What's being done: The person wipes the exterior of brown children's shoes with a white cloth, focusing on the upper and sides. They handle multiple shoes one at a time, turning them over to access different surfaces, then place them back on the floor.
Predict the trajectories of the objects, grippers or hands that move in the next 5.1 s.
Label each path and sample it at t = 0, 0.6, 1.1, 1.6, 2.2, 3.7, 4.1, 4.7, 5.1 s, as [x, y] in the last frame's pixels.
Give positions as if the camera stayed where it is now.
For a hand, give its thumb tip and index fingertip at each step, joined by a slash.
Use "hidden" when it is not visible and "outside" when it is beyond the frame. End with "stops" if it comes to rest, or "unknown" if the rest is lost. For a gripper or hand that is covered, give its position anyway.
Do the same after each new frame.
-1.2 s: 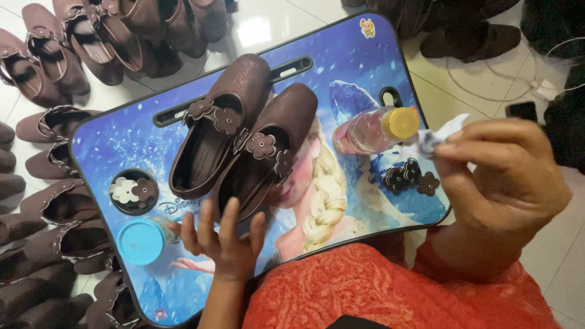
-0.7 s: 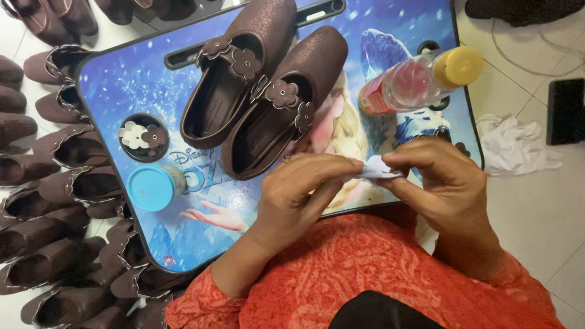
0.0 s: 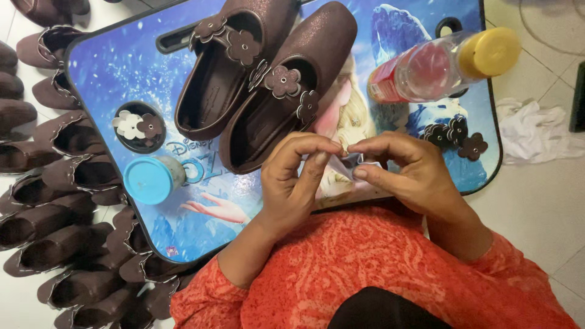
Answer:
small white cloth: [347, 163] [351, 164] [373, 166] [504, 65] hidden hidden hidden [331, 126] [346, 105]
brown child's shoe with flower strap: [287, 89] [287, 89] [287, 89] [287, 89] [287, 89] [285, 88] [288, 128] [287, 133] [286, 134]
clear plastic bottle with yellow cap and red label: [434, 69] [434, 69] [434, 69] [434, 69] [477, 49] hidden [452, 39] stops
left hand: [325, 152]/[332, 147] [356, 175]/[358, 150] [357, 180]/[366, 165] [299, 175]/[303, 164] [260, 182]/[258, 174] [287, 161]/[229, 120] [240, 169]/[248, 150] [237, 176]/[247, 155] [234, 177]/[246, 155]
right hand: [362, 172]/[356, 153] [374, 168]/[368, 164] [391, 172]/[386, 156] [515, 80]/[514, 55] [510, 16]/outside unknown

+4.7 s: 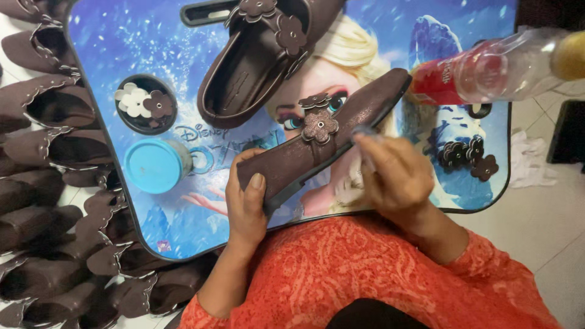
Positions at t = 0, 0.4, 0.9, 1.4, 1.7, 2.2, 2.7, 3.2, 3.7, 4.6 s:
small white cloth: [363, 137] [383, 118] [403, 93] [340, 152] [319, 168] [365, 133] [342, 152] [399, 108] [410, 136] [394, 141]
brown child's shoe with flower strap: [320, 139] [318, 140] [316, 142] [320, 140] [325, 136] [323, 141] [321, 142] [324, 141] [306, 143] [333, 168]
left hand: [257, 177]/[263, 154] [254, 178]/[261, 154] [252, 177]/[260, 154] [255, 175]/[262, 152] [260, 169]/[266, 150] [261, 170]/[267, 152] [263, 172]/[267, 151] [265, 170]/[268, 152] [279, 209]/[260, 167] [298, 212]/[294, 201]
right hand: [367, 150]/[362, 136] [386, 130]/[385, 114] [402, 115]/[404, 88] [348, 170]/[341, 154] [328, 179]/[315, 168] [377, 144]/[366, 126] [357, 164]/[340, 152] [405, 120]/[401, 103] [407, 138]/[406, 125] [394, 151]/[394, 143]

